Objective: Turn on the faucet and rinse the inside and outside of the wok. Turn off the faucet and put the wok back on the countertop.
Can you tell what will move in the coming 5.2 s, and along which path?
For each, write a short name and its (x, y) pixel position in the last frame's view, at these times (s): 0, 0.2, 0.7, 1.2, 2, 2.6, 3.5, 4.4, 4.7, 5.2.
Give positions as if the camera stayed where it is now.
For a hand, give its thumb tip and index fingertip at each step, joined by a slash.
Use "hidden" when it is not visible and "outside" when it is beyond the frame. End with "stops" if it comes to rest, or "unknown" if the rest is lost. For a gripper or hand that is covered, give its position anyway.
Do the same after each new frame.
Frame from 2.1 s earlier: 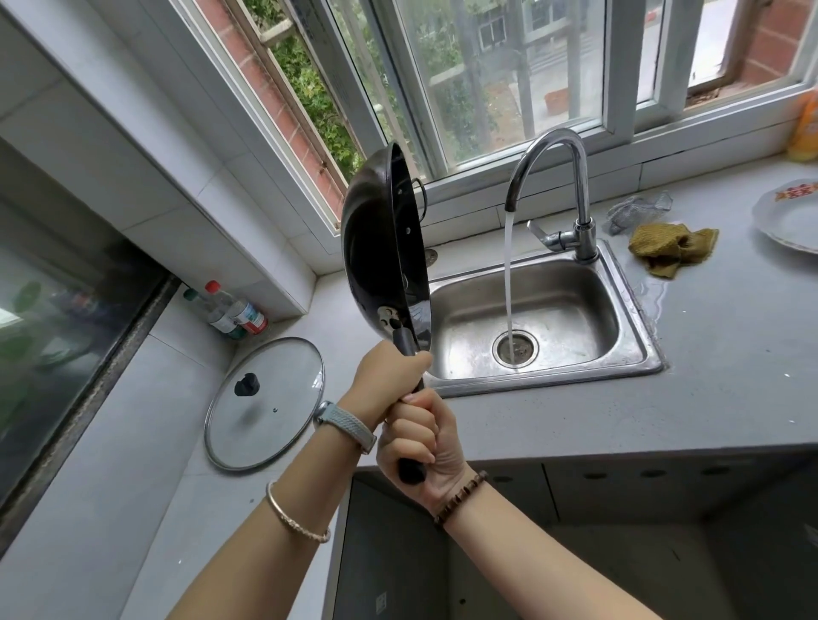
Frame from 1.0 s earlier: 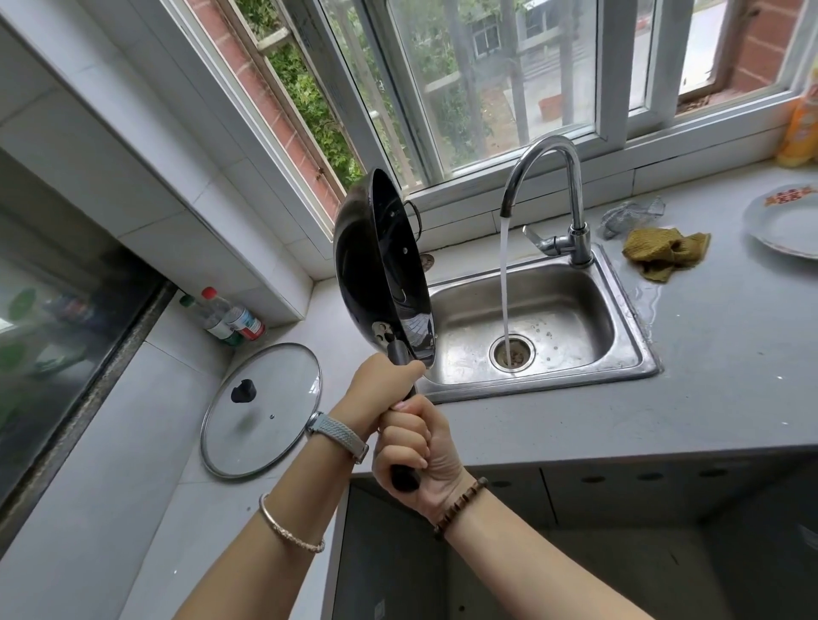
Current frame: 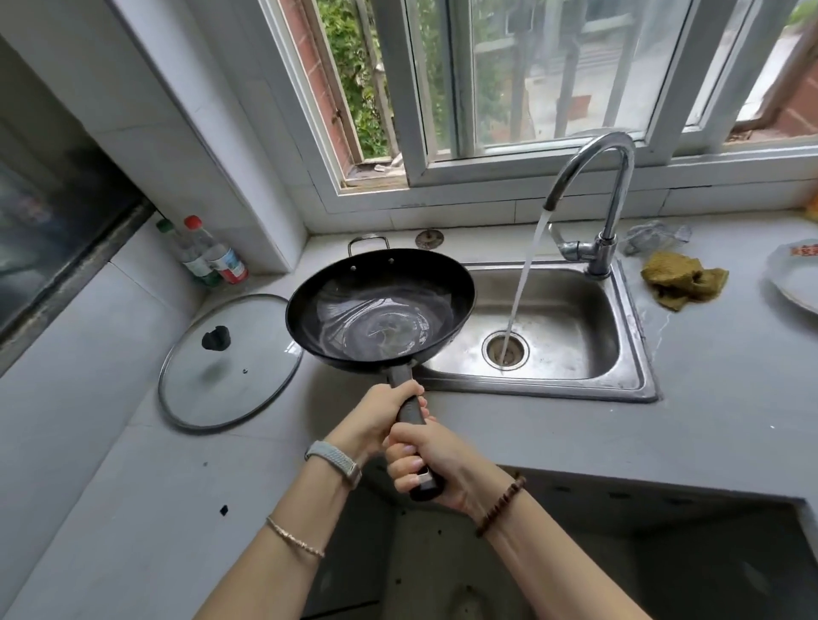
left hand: (424, 394)/(422, 405) (420, 393)/(418, 402) (415, 385)/(414, 390) (417, 398)/(414, 406) (401, 403)/(404, 404) (398, 328)/(391, 292) (481, 255)/(472, 232) (484, 272)/(473, 251) (480, 274)/(473, 249) (477, 281)/(470, 258)
right hand: (387, 445)/(399, 440) (385, 443)/(397, 437) (385, 434)/(396, 425) (385, 450)/(394, 442) (414, 417)/(395, 446) (472, 333)/(486, 298) (591, 268)/(589, 239) (558, 246)/(552, 230) (566, 242)/(567, 226) (576, 257)/(574, 231)

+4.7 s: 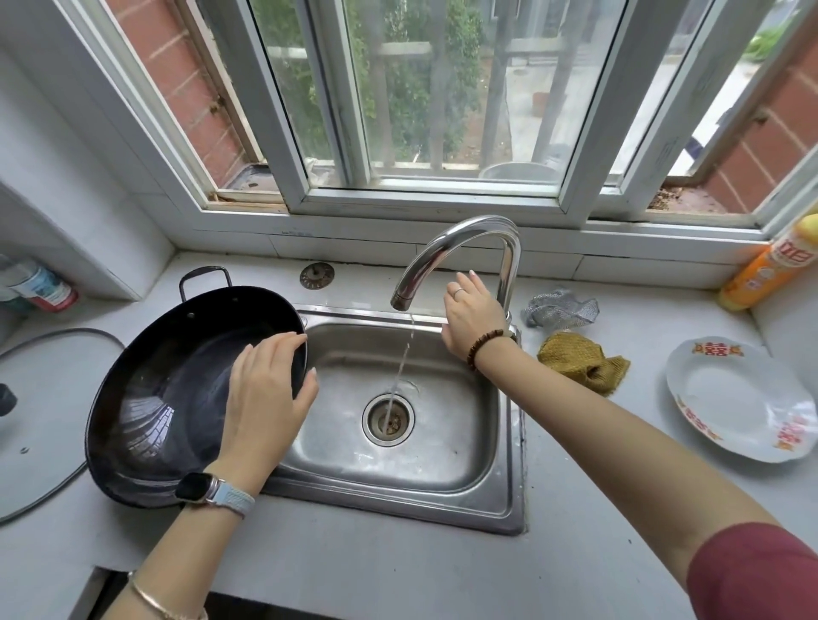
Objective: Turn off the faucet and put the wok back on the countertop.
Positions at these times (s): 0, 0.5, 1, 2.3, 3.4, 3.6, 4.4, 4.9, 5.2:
black wok with long handle: (194, 394) (194, 394) (194, 394) (203, 387) (220, 451) (242, 513) outside hidden hidden
left hand: (309, 375)/(302, 340) (293, 393)/(287, 360) (190, 463)/(189, 433) (222, 523)/(202, 547) outside outside unknown
right hand: (445, 320)/(453, 297) (447, 350)/(451, 313) (307, 428)/(327, 403) (163, 590)/(195, 567) outside outside outside unknown

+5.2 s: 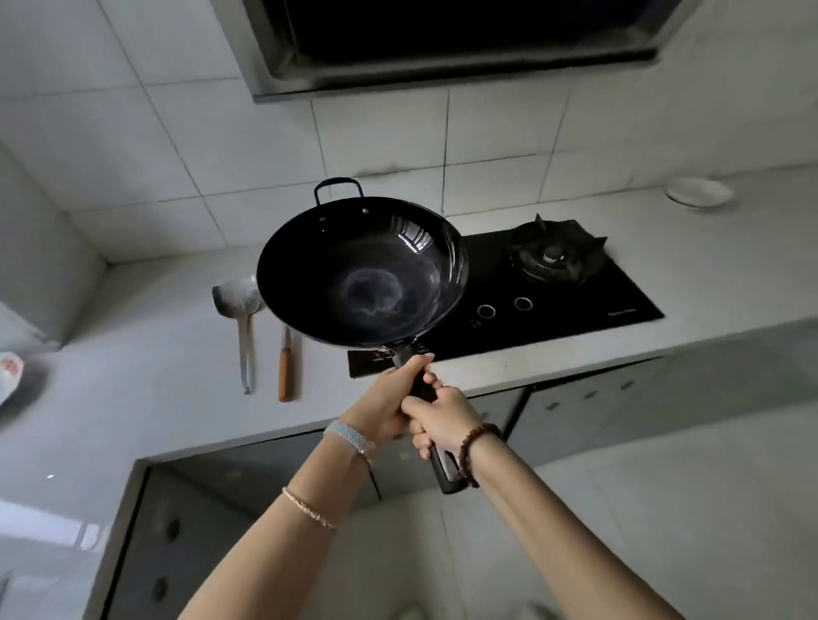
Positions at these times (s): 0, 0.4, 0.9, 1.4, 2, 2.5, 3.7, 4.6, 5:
black wok with long handle: (363, 274) (556, 260) outside outside outside outside outside outside outside
left hand: (435, 358)/(426, 375) (601, 361)/(592, 373) outside outside outside outside outside outside outside
right hand: (406, 407)/(409, 392) (562, 398)/(571, 392) (811, 407)/outside outside outside outside outside outside outside

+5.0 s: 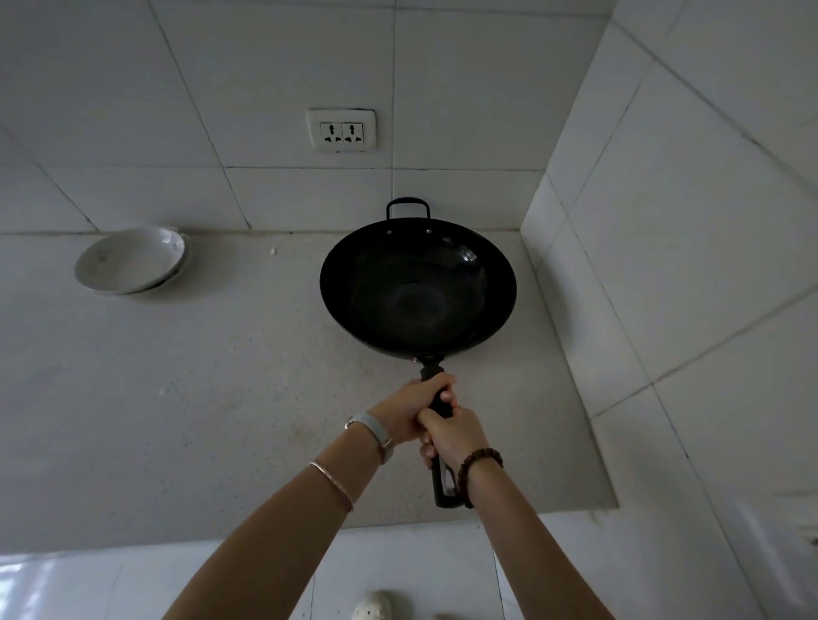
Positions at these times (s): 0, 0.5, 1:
left hand: (456, 383)/(448, 390) (452, 390)/(448, 402) (438, 408)/(448, 413)
right hand: (420, 421)/(420, 422) (415, 428)/(415, 439) (413, 437)/(414, 450)

